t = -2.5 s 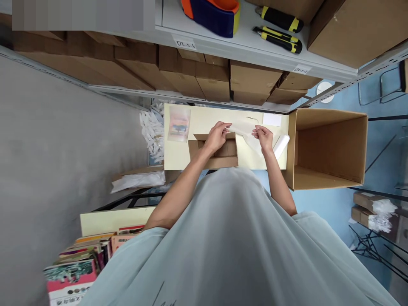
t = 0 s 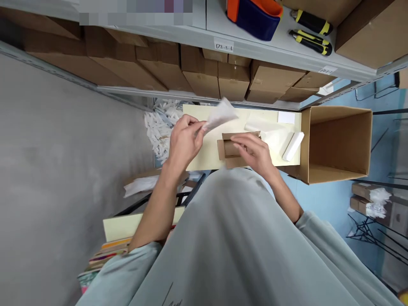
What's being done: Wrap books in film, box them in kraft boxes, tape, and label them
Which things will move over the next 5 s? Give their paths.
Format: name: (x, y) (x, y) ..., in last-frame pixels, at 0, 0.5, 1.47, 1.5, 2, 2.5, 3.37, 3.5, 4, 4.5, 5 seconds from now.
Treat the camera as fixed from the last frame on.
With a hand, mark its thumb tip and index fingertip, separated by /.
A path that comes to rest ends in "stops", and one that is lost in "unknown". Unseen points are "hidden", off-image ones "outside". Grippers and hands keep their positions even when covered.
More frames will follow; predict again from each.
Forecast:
small kraft cardboard box: (237, 147) (245, 149) (242, 149) (242, 148) (235, 142) (235, 137) (236, 140) (236, 144) (236, 142) (236, 143) (204, 152)
film-wrapped pink book: (220, 115) (255, 143) (259, 144) (259, 144) (259, 144) (259, 144) hidden hidden hidden hidden hidden
orange and blue tape dispenser: (254, 17) (254, 17) (254, 17) (254, 17) (254, 17) (254, 17) (254, 17) (254, 17) (254, 17) (254, 17) (245, 8)
left hand: (204, 129)/(208, 126) (238, 146)/(242, 141) (222, 153)/(219, 152) (221, 153)/(219, 153) (228, 157)/(226, 146) (222, 142)/(214, 122) (220, 138)/(219, 139) (220, 141)/(220, 141) (220, 141)/(219, 141) (219, 139)/(221, 137) (256, 30)/(261, 31)
right hand: (235, 143)/(228, 141) (251, 144)/(245, 143) (262, 150)/(261, 150) (262, 149)/(261, 150) (245, 160)/(245, 148) (250, 141)/(251, 130) (250, 139)/(250, 140) (250, 141)/(250, 142) (251, 142)/(249, 141) (249, 143)/(247, 142) (257, 25)/(256, 8)

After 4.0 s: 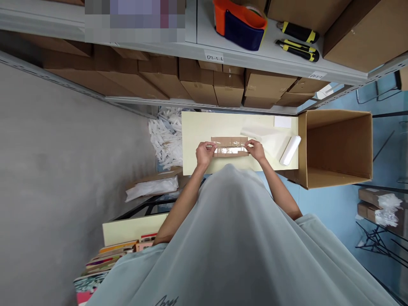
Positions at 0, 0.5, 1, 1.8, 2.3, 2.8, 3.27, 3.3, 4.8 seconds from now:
orange and blue tape dispenser: (240, 25) (240, 25) (232, 25) (228, 129) (225, 150) (234, 158) (237, 157) (237, 158) (241, 151)
left hand: (215, 146)/(215, 146) (214, 144)/(216, 142) (238, 41)/(244, 41) (219, 150)/(217, 147) (193, 165)/(188, 142) (189, 184)/(197, 172) (191, 187)/(204, 179) (192, 187)/(204, 177) (196, 151)/(195, 153)
right hand: (246, 146)/(244, 146) (244, 147)/(242, 146) (242, 36)/(241, 21) (222, 147)/(221, 137) (216, 170)/(217, 160) (238, 167)/(231, 165) (238, 166)/(232, 163) (238, 166)/(232, 163) (232, 155)/(247, 155)

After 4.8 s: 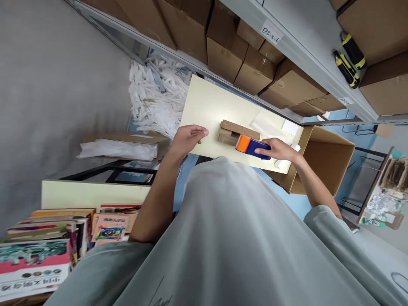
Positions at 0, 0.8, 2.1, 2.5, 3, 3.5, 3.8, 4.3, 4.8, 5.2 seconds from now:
small kraft cardboard box: (235, 133) (235, 133) (235, 133) (237, 138) (256, 142) (254, 143) (254, 143) (246, 139) (246, 141) (240, 133)
orange and blue tape dispenser: (253, 147) (246, 138) (284, 153) (266, 148) (278, 131) (311, 18) (310, 21) (310, 29) stops
left hand: (209, 133)/(207, 134) (212, 129)/(208, 129) (225, 132)/(223, 130) (226, 132)/(223, 129) (253, 125)/(250, 114) (310, 73)/(325, 45) (265, 98)/(266, 83) (244, 138)/(226, 124) (236, 137)/(227, 126) (218, 133)/(219, 127)
right hand: (254, 152)/(262, 154) (243, 141)/(252, 144) (281, 157)/(284, 160) (267, 150)/(268, 150) (280, 135)/(281, 136) (318, 44)/(314, 35) (318, 51)/(320, 34) (249, 138)/(261, 138) (260, 142)/(263, 140) (253, 146)/(252, 142)

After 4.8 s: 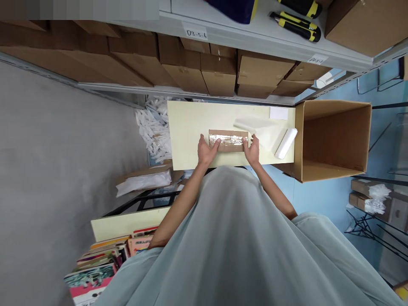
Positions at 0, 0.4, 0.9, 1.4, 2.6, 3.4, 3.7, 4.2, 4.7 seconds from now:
small kraft cardboard box: (228, 141) (217, 136) (205, 132) (200, 130) stops
orange and blue tape dispenser: (233, 9) (233, 9) (233, 9) (233, 9) (236, 149) (242, 165) (243, 163) (253, 163) (248, 141)
left hand: (220, 140)/(209, 134) (198, 143)/(198, 137) (186, 147)/(186, 137) (181, 75)/(187, 55) (236, 169)/(232, 163) (233, 175)/(231, 170) (233, 174)/(232, 170) (234, 165)/(233, 164) (209, 152)/(207, 152)
right hand: (244, 138)/(250, 134) (238, 144)/(238, 140) (226, 151)/(223, 149) (236, 36)/(236, 22) (237, 168)/(230, 156) (249, 180)/(249, 170) (251, 176)/(253, 168) (257, 169)/(260, 164) (248, 152)/(251, 145)

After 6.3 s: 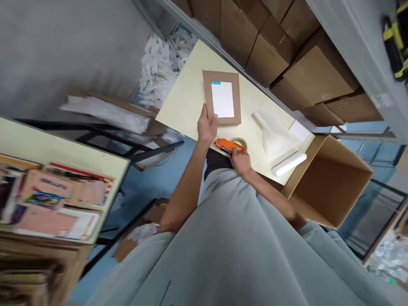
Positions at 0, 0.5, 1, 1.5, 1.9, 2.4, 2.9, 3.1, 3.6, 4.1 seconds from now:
small kraft cardboard box: (222, 98) (220, 98) (222, 101) (224, 114) (219, 118) (218, 117) (220, 112) (218, 112) (214, 115) (223, 120)
orange and blue tape dispenser: (230, 146) (230, 147) (241, 153) (248, 143) (234, 152) (243, 154) (250, 141) (239, 145) (233, 154) (248, 143)
left hand: (222, 111)/(211, 100) (237, 118)/(204, 98) (236, 121)/(206, 97) (221, 141)/(212, 100) (245, 114)/(226, 94) (241, 120)/(234, 101) (235, 133)/(239, 115) (228, 138)/(233, 126) (230, 136)/(229, 121) (223, 148)/(230, 132)
right hand: (229, 155)/(234, 152) (231, 156)/(232, 150) (243, 162)/(242, 155) (252, 151)/(247, 146) (238, 159)/(233, 156) (248, 162)/(244, 157) (255, 149)/(251, 143) (244, 154)/(240, 148) (238, 161)/(235, 155) (253, 151)/(249, 143)

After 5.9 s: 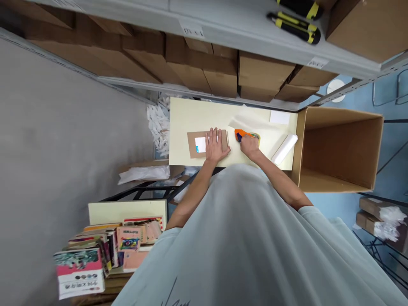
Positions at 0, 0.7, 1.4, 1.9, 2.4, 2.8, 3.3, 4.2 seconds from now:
small kraft cardboard box: (207, 144) (190, 145) (207, 142) (213, 143) (212, 143) (210, 143) (202, 144) (205, 148)
orange and blue tape dispenser: (240, 121) outside hidden hidden hidden hidden (234, 6) (234, 6)
left hand: (228, 146)/(221, 129) (207, 39)/outside (215, 147)/(213, 138) (221, 152)/(219, 141) (223, 152)/(219, 140) (223, 151)/(221, 139) (197, 154)/(195, 151) (203, 145)/(198, 147)

